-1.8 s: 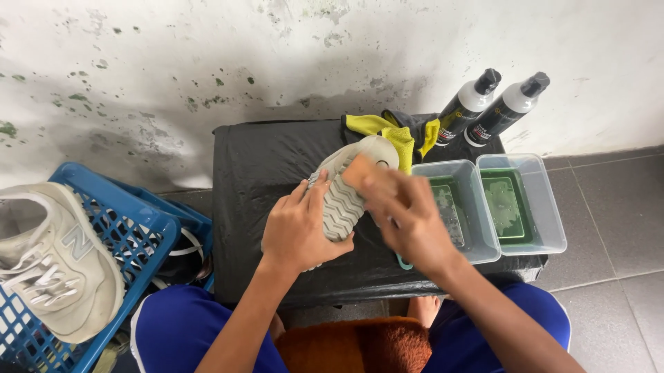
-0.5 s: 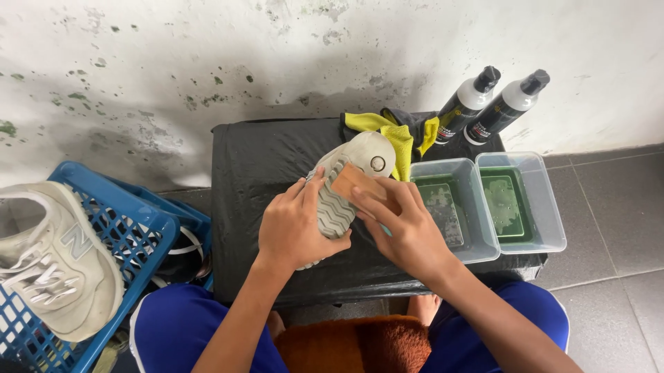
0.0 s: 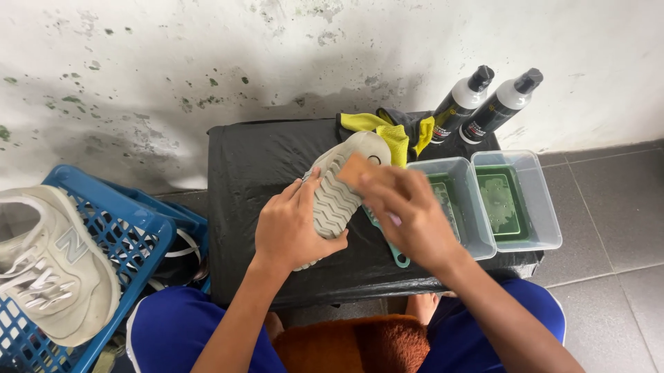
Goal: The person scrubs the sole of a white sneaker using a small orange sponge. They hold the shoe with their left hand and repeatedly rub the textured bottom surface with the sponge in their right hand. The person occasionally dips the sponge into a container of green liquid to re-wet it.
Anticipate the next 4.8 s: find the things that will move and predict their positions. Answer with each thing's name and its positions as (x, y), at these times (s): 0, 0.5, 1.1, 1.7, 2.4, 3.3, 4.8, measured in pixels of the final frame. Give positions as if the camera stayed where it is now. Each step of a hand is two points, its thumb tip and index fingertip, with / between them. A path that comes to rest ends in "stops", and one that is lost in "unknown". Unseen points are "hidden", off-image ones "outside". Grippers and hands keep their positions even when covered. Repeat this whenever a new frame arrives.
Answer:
small orange scrubbing sponge: (360, 174) (387, 156) (379, 169) (367, 182) (356, 194) (355, 196) (394, 150)
right hand: (367, 209)/(359, 185) (386, 191)/(381, 169) (381, 196)/(384, 172) (367, 215)/(365, 190) (367, 212)/(363, 191) (359, 226)/(354, 204) (390, 180)/(391, 154)

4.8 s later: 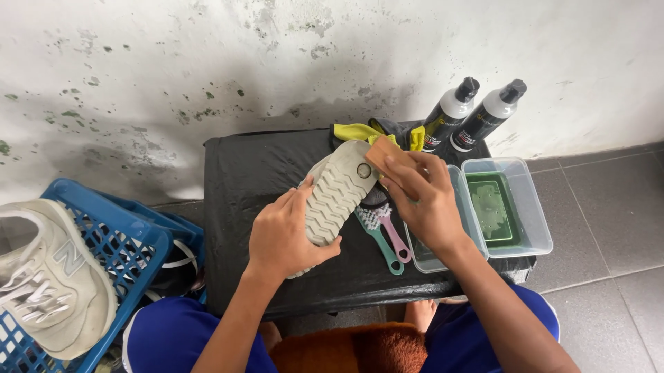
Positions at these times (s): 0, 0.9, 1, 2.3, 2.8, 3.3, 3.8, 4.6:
small orange scrubbing sponge: (387, 159) (370, 160) (376, 152) (370, 167) (364, 174) (339, 198) (363, 173) (370, 176)
right hand: (384, 188)/(384, 163) (370, 192)/(364, 166) (374, 185)/(369, 158) (365, 200)/(360, 176) (371, 197)/(367, 172) (348, 229)/(337, 203) (363, 209)/(355, 189) (367, 208)/(368, 190)

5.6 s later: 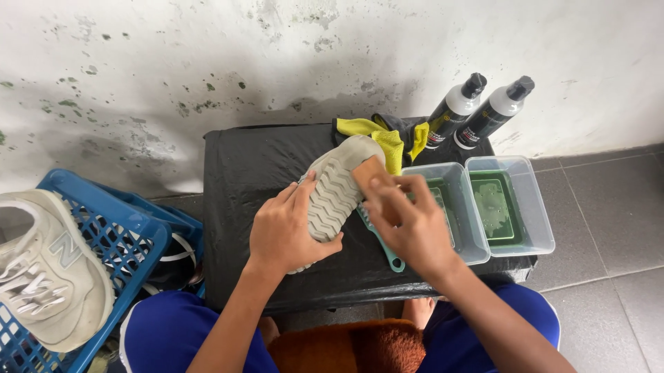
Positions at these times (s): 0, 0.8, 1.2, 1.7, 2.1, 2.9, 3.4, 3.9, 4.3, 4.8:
small orange scrubbing sponge: (372, 177) (376, 181) (381, 175) (388, 177) (383, 181) (368, 191) (358, 193) (374, 158) (380, 147) (359, 167)
right hand: (371, 205)/(379, 181) (370, 207)/(378, 185) (368, 207)/(381, 184) (379, 197)/(396, 180) (376, 203)/(392, 185) (372, 203)/(380, 195) (361, 216)/(365, 194) (370, 191)/(368, 166) (373, 177)/(375, 154) (362, 193)/(360, 167)

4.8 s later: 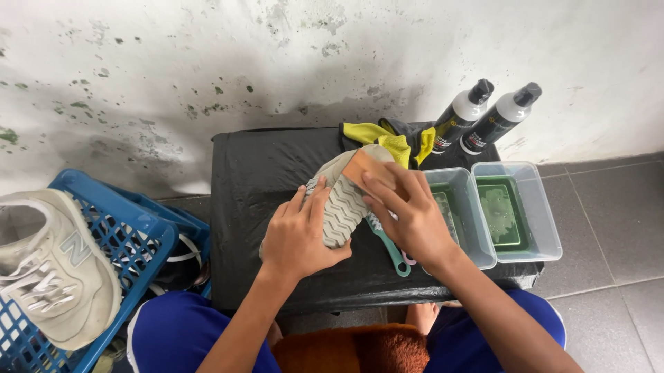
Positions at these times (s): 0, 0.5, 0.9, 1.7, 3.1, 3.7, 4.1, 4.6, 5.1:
small orange scrubbing sponge: (367, 172) (380, 164) (380, 167) (369, 178) (383, 169) (355, 198) (356, 197) (382, 178) (366, 195)
left hand: (343, 240)/(326, 190) (342, 239)/(326, 189) (343, 239)/(326, 189) (344, 240)/(322, 187) (345, 238)/(323, 185) (345, 237)/(320, 178) stops
right hand: (370, 198)/(368, 172) (372, 197)/(372, 176) (372, 202)/(373, 182) (374, 204)/(374, 180) (377, 203)/(378, 179) (358, 231)/(353, 205) (361, 230)/(356, 205) (380, 210)/(378, 186) (373, 215)/(373, 194)

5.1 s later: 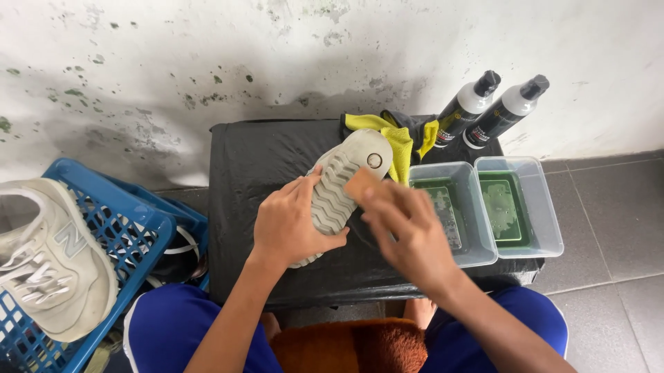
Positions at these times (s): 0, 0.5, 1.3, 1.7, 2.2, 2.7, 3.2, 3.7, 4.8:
small orange scrubbing sponge: (366, 189) (365, 180) (376, 166) (365, 178) (354, 186) (375, 168) (377, 170) (352, 195) (369, 183)
right hand: (373, 208)/(373, 187) (365, 214)/(361, 190) (376, 194)/(381, 169) (369, 201)/(371, 177) (357, 218)/(354, 193) (371, 201)/(370, 178) (376, 200)/(380, 173) (356, 226)/(351, 202) (366, 219)/(364, 192)

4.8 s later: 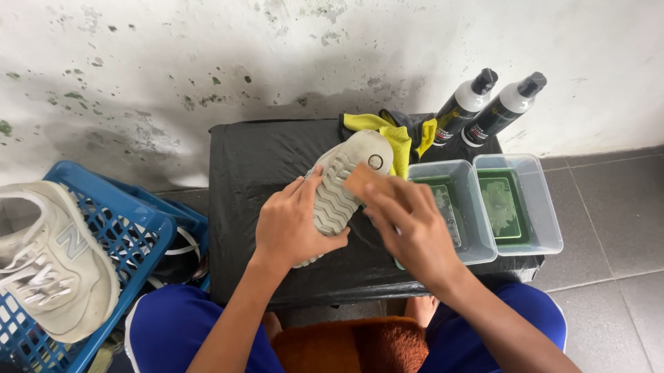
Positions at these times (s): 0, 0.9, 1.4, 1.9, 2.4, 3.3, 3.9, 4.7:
small orange scrubbing sponge: (367, 183) (361, 197) (386, 174) (368, 194) (386, 175) (376, 187) (359, 193) (369, 176)
right hand: (365, 219)/(363, 192) (364, 227)/(360, 201) (381, 204)/(384, 184) (372, 223)/(371, 195) (383, 207)/(385, 183) (376, 219)/(375, 194) (364, 221)/(361, 196) (370, 205)/(369, 180)

